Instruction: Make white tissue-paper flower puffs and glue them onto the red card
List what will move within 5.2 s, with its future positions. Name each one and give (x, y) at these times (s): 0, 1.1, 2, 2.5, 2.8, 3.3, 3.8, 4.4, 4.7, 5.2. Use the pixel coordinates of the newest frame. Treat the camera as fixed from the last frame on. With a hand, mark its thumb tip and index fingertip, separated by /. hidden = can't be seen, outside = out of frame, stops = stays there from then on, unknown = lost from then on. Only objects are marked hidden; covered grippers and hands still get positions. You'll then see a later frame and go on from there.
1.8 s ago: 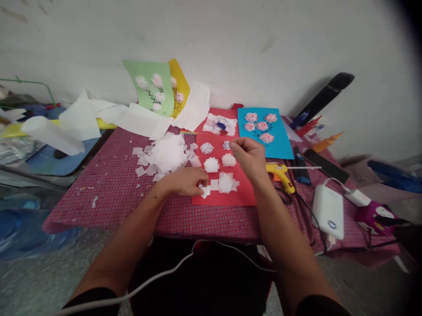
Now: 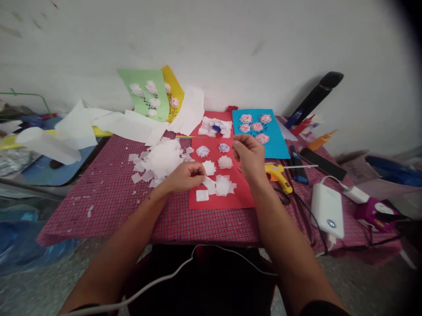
white tissue-paper square: (208, 183) (210, 187) (209, 187) (209, 178) (207, 173) (207, 168) (206, 167) (205, 166) (205, 165) (202, 164)
left hand: (205, 179)/(203, 180) (206, 187)/(206, 188) (206, 186)/(206, 187) (205, 177)/(202, 178) (204, 171)/(201, 172) (204, 165)/(201, 167) (200, 162)/(199, 164) (205, 170)/(204, 172) (204, 170)/(204, 173) (203, 171)/(201, 174)
right hand: (236, 143)/(234, 140) (235, 158)/(230, 156) (237, 159)/(231, 155) (232, 144)/(228, 146) (207, 167)/(208, 167) (211, 156)/(213, 164) (210, 162)/(214, 167) (211, 165)/(213, 169) (211, 166)/(212, 169) (208, 169)/(207, 172)

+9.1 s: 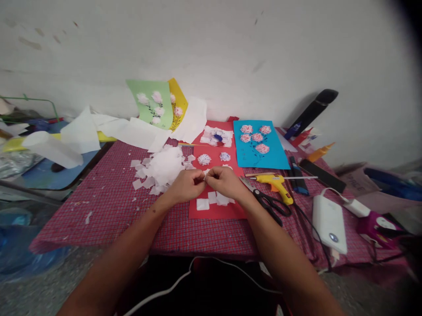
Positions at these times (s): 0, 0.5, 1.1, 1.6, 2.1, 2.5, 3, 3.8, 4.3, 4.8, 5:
left hand: (202, 184)/(200, 187) (202, 180)/(198, 182) (203, 178)/(199, 182) (203, 176)/(201, 182) (204, 175)/(202, 181) (206, 177)/(204, 177) stops

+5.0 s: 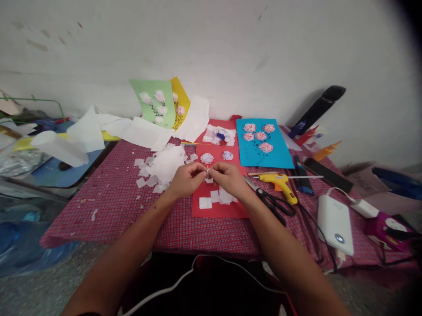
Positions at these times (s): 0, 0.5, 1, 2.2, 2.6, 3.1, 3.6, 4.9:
right hand: (210, 172)/(213, 178) (210, 172)/(212, 178) (210, 172)/(212, 178) (209, 172)/(212, 178) (212, 170)/(213, 175) (209, 172)/(211, 177) (219, 168)/(220, 171) (212, 167)/(217, 170)

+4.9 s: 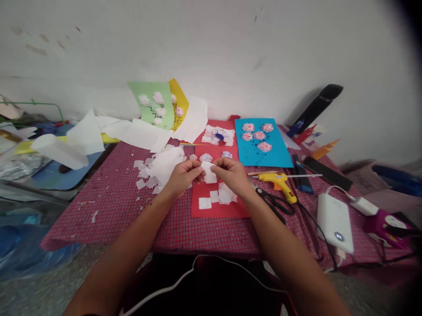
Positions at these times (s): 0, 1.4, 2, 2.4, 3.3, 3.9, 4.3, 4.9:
white tissue-paper square: (205, 203) (205, 203) (205, 203) (205, 203) (205, 203) (205, 203) (204, 203) (225, 167)
left hand: (203, 169)/(203, 172) (206, 172)/(204, 171) (207, 174)/(209, 166) (205, 169)/(206, 169) (198, 164)/(197, 159) (198, 165)/(198, 160) (199, 166)/(199, 162) (213, 191)/(217, 192)
right hand: (211, 167)/(216, 171) (209, 171)/(212, 171) (212, 164)/(215, 172) (215, 162)/(217, 172) (216, 168)/(217, 172) (208, 202)/(208, 200) (209, 205)/(208, 207) (222, 170)/(229, 171)

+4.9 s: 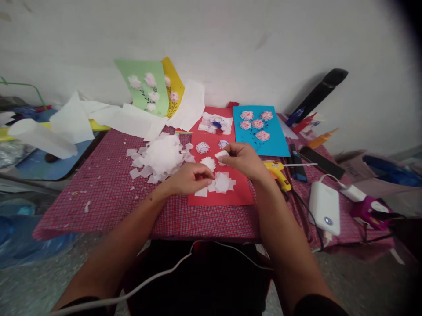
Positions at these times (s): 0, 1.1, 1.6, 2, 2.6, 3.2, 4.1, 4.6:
white tissue-paper square: (222, 155) (224, 147) (222, 150) (205, 181) (204, 186) (203, 164) (205, 158) (203, 155)
small pile of white tissue squares: (223, 182) (229, 185) (223, 195) (218, 196) stops
left hand: (210, 180)/(213, 181) (230, 194)/(235, 180) (214, 191)/(224, 187) (193, 197)/(195, 190) (188, 194)/(186, 198) (200, 168)/(199, 161) (202, 159)/(200, 158) (200, 158)/(200, 156)
right hand: (218, 159)/(225, 160) (221, 150)/(228, 154) (219, 153)/(228, 157) (206, 186)/(217, 184) (205, 184)/(213, 188) (207, 162)/(211, 168) (210, 158)/(213, 156) (206, 161)/(207, 162)

